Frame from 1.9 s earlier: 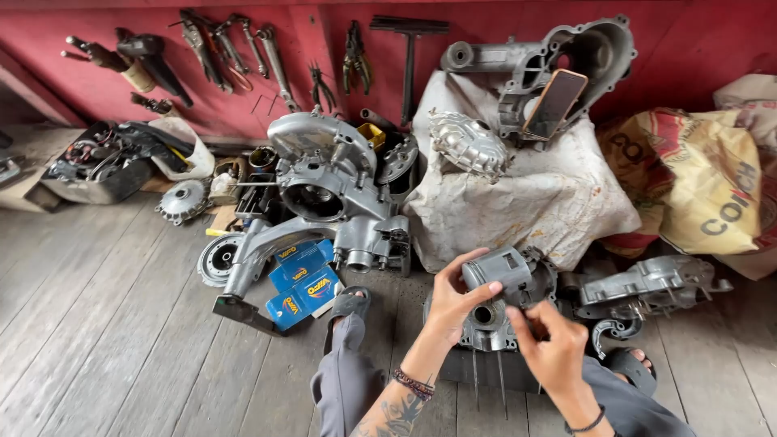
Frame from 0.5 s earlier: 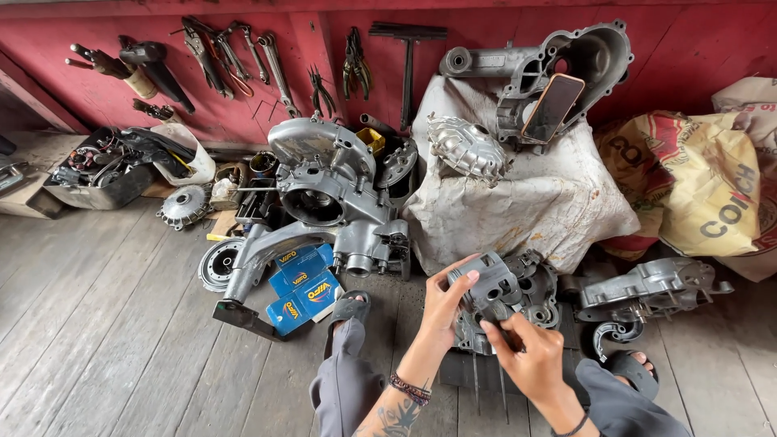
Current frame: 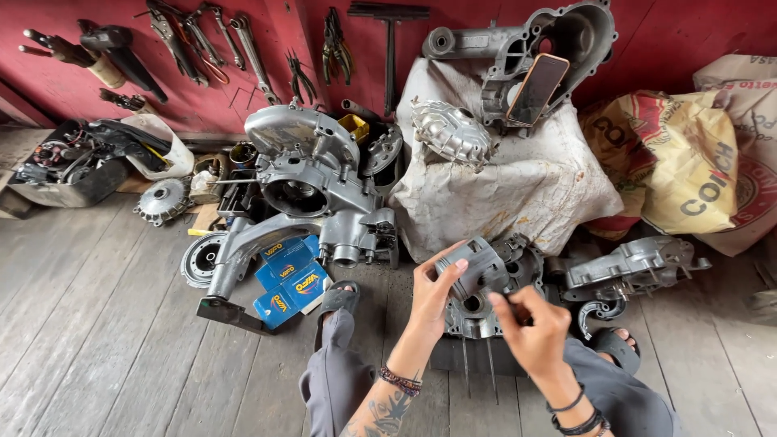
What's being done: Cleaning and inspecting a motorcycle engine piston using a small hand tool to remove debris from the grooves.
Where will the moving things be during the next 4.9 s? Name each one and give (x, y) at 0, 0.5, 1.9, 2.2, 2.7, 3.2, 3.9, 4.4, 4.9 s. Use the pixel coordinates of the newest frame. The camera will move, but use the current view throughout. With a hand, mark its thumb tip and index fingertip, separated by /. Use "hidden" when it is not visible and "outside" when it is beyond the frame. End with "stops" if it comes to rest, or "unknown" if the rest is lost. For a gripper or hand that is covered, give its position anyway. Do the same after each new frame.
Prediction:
small black wire brush: (503, 291) (491, 306) (466, 319) (474, 319) (507, 299) (531, 301) (506, 309) (497, 304) (485, 311)
left hand: (470, 260)/(467, 241) (458, 258)/(460, 245) (439, 252)/(460, 261) (447, 250)/(465, 264) (442, 257)/(457, 263) (467, 267)/(462, 262) (449, 257)/(455, 262) (453, 260)/(450, 255) (445, 247)/(479, 260)
right hand: (493, 299)/(508, 316) (480, 301)/(493, 312) (459, 320)/(480, 328) (464, 313)/(479, 324) (502, 295)/(514, 309) (530, 295)/(536, 301) (495, 308)/(497, 314) (486, 307)/(496, 315) (479, 310)/(491, 321)

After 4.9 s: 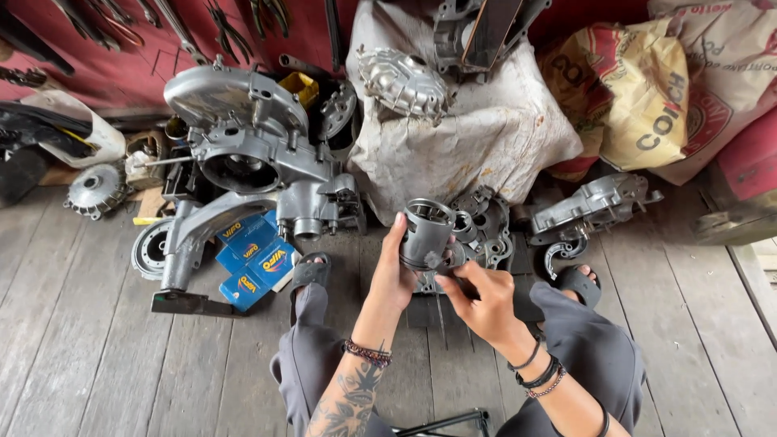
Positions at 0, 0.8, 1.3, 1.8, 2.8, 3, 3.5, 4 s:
silver engine piston: (426, 235) (433, 232) (437, 238) (441, 252) (453, 251) (453, 251) (456, 247) (451, 253)
small black wire brush: (449, 273) (476, 258) (471, 260) (496, 247) (505, 261) (499, 264) (495, 265) (489, 273)
left hand: (403, 212)/(440, 221) (436, 225)/(434, 214) (439, 233)/(436, 221) (429, 233)/(427, 230) (461, 258)/(465, 215) (446, 236)/(463, 214) (474, 264)/(453, 208) (470, 269)/(459, 213)
right hand: (443, 273)/(456, 283) (467, 257)/(479, 269) (464, 260)/(473, 265) (498, 249)/(490, 241) (493, 271)/(501, 256) (488, 274)/(496, 259) (486, 273)/(497, 256) (478, 283)/(491, 263)

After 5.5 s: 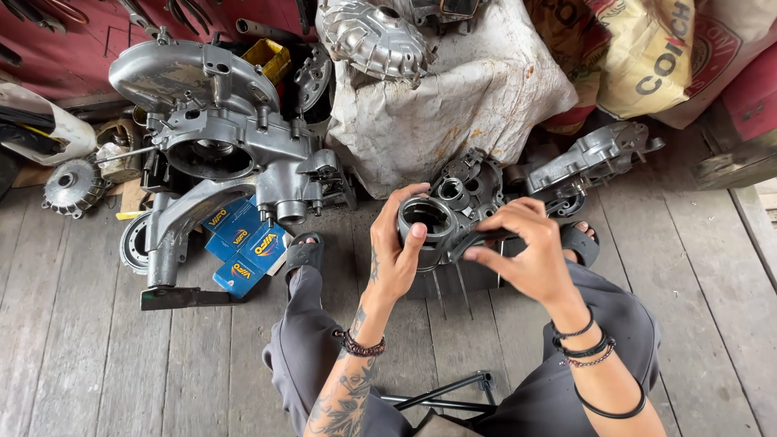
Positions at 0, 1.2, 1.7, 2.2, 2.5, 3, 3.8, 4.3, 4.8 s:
silver engine piston: (425, 229) (428, 234) (426, 231) (418, 236) (418, 232) (418, 230) (411, 230) stops
small black wire brush: (474, 240) (474, 243) (466, 253) (461, 261) (457, 260) (475, 239) (464, 254) stops
left hand: (419, 223)/(428, 188) (424, 221)/(433, 192) (417, 219)/(425, 187) (441, 236)/(429, 196) (445, 234)/(422, 195) (436, 224)/(418, 182) (435, 244)/(415, 197) (435, 247)/(413, 202) (434, 247)/(413, 205)
right hand: (463, 253)/(476, 234) (464, 256)/(479, 235) (455, 266)/(469, 246) (448, 278)/(461, 253) (444, 277)/(458, 252) (462, 252)/(478, 232) (449, 258)/(466, 252) stops

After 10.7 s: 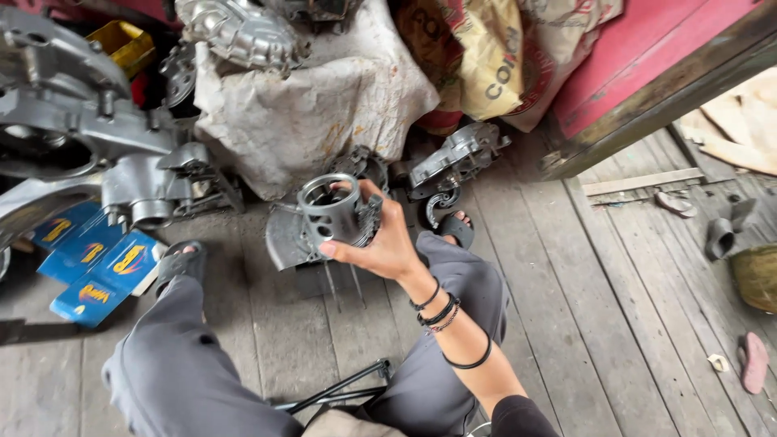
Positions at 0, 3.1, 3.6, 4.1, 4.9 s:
silver engine piston: (333, 210) (326, 217) (328, 209) (347, 199) (338, 188)
small black wire brush: (370, 217) (363, 226) (365, 218) (388, 201) (377, 161)
right hand: (319, 250)/(334, 188) (313, 255)/(329, 194) (314, 246)/(328, 183) (334, 227)/(341, 176) (377, 181)/(378, 145)

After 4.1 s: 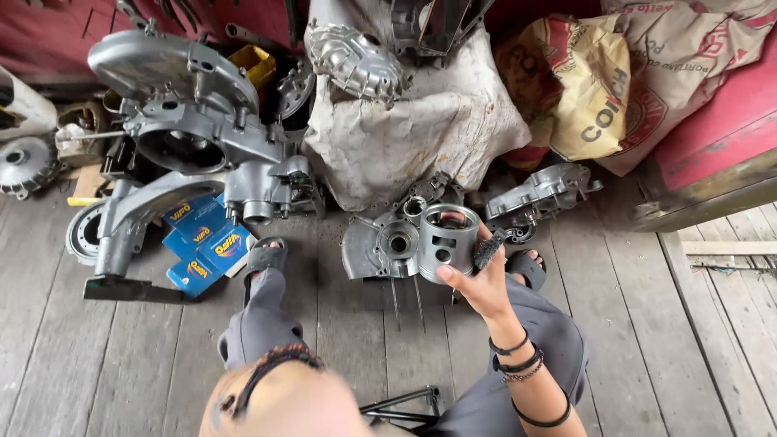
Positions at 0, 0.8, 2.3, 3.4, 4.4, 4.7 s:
silver engine piston: (446, 243) (433, 226) outside outside outside outside
small black wire brush: (487, 251) (479, 209) outside outside outside outside
right hand: (431, 269)/(441, 218) (479, 231)/(480, 191) outside outside outside outside

